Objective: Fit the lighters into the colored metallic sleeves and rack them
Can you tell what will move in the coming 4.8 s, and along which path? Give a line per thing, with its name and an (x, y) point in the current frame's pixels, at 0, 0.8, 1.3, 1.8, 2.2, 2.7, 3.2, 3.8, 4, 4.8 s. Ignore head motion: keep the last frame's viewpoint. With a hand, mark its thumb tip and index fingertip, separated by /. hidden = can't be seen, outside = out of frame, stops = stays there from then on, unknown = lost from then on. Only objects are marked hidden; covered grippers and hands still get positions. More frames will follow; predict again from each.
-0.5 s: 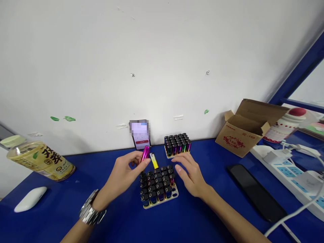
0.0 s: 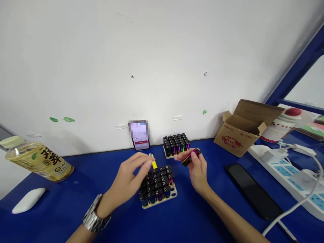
pink and gold metallic lighter: (190, 158) (185, 164) (184, 164) (184, 164) (179, 169) (176, 182) (172, 184) stops
silver and gold metallic lighter: (153, 161) (153, 161) (153, 161) (153, 161) (153, 161) (145, 162) (144, 163) (162, 165) (181, 160) (184, 165)
left hand: (150, 162)/(155, 162) (146, 167)/(155, 159) (144, 169)/(155, 159) (144, 170)/(154, 160) (144, 168)/(153, 161) (147, 164)/(150, 162) (146, 164)/(146, 162) (159, 173)/(165, 161) (158, 169)/(162, 163) (144, 159)/(147, 166)
right hand: (191, 153)/(185, 155) (183, 155)/(185, 170) (182, 157)/(184, 171) (182, 154)/(183, 170) (175, 168)/(176, 172) (177, 180)/(179, 190) (171, 184)/(182, 191) (169, 165)/(160, 157) (182, 155)/(174, 157) (182, 160)/(184, 171)

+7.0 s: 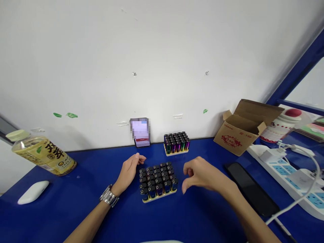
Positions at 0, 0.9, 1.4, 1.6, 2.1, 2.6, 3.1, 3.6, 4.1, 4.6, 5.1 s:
cream rack of mostly blue lighters: (158, 182) (153, 170) (180, 144) (179, 145) (179, 145) (179, 145) (185, 143) stops
cream rack for pink and green lighters: (177, 144) (204, 169) (179, 189) (169, 183) (152, 175) (152, 173) (157, 167) stops
left hand: (140, 153)/(146, 159) (153, 180)/(145, 163) (181, 156)/(173, 137) (156, 147)/(160, 148) (151, 185)/(143, 160) (151, 185)/(149, 161) (156, 179)/(153, 156) (146, 178)/(143, 180) (147, 173)/(145, 174) (147, 170)/(143, 167) (145, 168)/(146, 164)
right hand: (177, 187)/(189, 181) (207, 179)/(207, 157) (180, 206)/(185, 175) (170, 199)/(175, 170) (171, 163)/(178, 150) (179, 153)/(184, 135) (184, 151)/(193, 134) (178, 171)/(180, 164) (171, 172)/(174, 168) stops

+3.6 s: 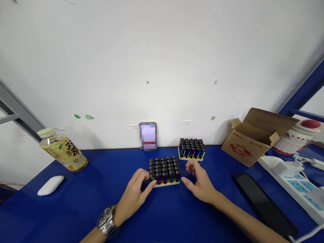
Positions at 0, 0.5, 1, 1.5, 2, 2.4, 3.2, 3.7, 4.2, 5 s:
bunch of green, pink, red, blue and silver lighters: hidden (146, 177) (145, 176) (146, 173) (145, 169) (142, 163) (132, 171) (135, 171) (136, 171) (138, 164)
left hand: (153, 181)/(149, 183) (154, 176)/(152, 177) (153, 173)/(150, 170) (152, 171)/(153, 167) (150, 167)/(147, 168) (149, 163)/(149, 161) (143, 163)/(133, 170) (132, 163)/(124, 162) (125, 161)/(126, 160) (145, 172)/(149, 160)
right hand: (184, 177)/(186, 170) (177, 178)/(180, 174) (176, 177)/(178, 173) stops

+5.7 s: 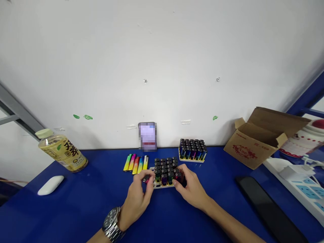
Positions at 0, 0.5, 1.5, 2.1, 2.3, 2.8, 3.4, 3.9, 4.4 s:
bunch of pink, green and red gold-ended lighters: (147, 179) (142, 171) (142, 164) (147, 169) (151, 168) (152, 165) (130, 187) (130, 185) (128, 185)
left hand: (151, 176)/(152, 172) (149, 169)/(147, 169) (147, 159)/(145, 162) (158, 168)/(153, 167) (159, 167)/(158, 164) (160, 164)/(158, 164) (142, 181)/(133, 182) (131, 173)/(122, 169) (119, 183)/(123, 175)

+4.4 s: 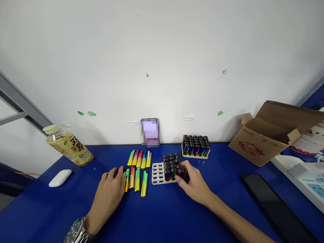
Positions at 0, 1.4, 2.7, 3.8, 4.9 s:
bunch of magenta, orange and green lighters: hidden (159, 174) (161, 165) (143, 160) (133, 170)
left hand: (123, 177)/(127, 170) (163, 174)/(164, 169) (166, 164)/(167, 159) (153, 154)/(146, 157) (133, 156)/(132, 159)

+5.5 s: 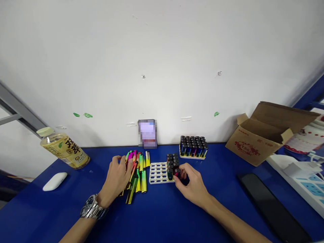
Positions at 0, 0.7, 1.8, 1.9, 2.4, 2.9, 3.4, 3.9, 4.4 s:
cream rack for pink and green lighters: (165, 171) (165, 171) (165, 171) (165, 171) (165, 171) (165, 171) (176, 181) stops
bunch of green and red metallic lighters: hidden (167, 169) (166, 169) (164, 167) (157, 157) (166, 159) (151, 158) (156, 163) (163, 162)
left hand: (131, 161)/(131, 158) (168, 173)/(169, 168) (172, 166)/(170, 170) (170, 163)/(170, 164) (164, 156)/(159, 153) (176, 160)/(174, 156) (163, 153)/(156, 156) (162, 155)/(159, 157) (168, 155)/(164, 154)
right hand: (177, 175)/(178, 175) (178, 176)/(179, 174) (178, 175)/(178, 175) (178, 175)/(179, 175) (177, 175)/(179, 175) (177, 175)/(179, 175) (192, 177)/(199, 182) (191, 177)/(198, 179) (191, 177)/(197, 178)

